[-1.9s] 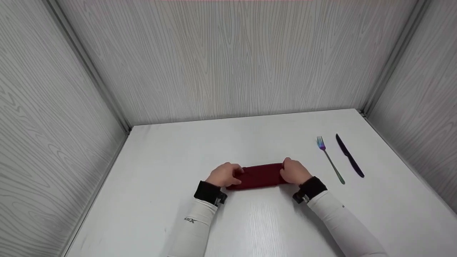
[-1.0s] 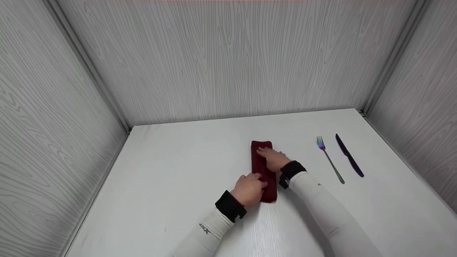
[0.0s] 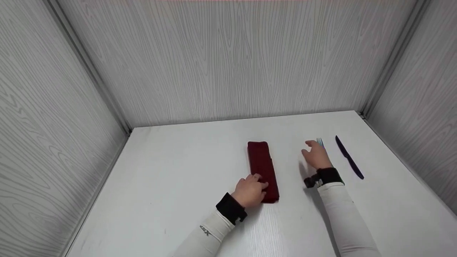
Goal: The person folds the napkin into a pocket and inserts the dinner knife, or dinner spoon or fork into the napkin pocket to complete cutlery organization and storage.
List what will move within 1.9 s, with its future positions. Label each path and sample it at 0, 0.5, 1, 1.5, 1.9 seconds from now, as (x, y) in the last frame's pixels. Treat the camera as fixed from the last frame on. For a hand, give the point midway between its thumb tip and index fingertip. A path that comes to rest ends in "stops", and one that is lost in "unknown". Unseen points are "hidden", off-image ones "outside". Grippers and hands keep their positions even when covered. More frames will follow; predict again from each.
iridescent fork: (328, 160) (329, 161) (322, 161) (312, 153) hidden
right hand: (301, 143) (321, 156) (320, 161) (309, 154) unknown

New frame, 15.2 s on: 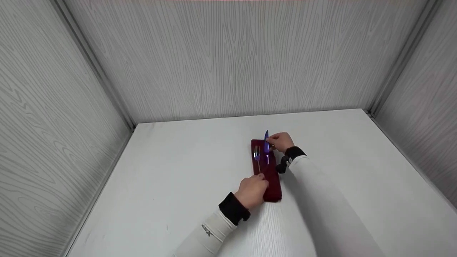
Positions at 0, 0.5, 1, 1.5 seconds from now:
dark purple dinner knife: (267, 154) (268, 164) (268, 168) hidden
right hand: (265, 136) (265, 148) (264, 152) unknown

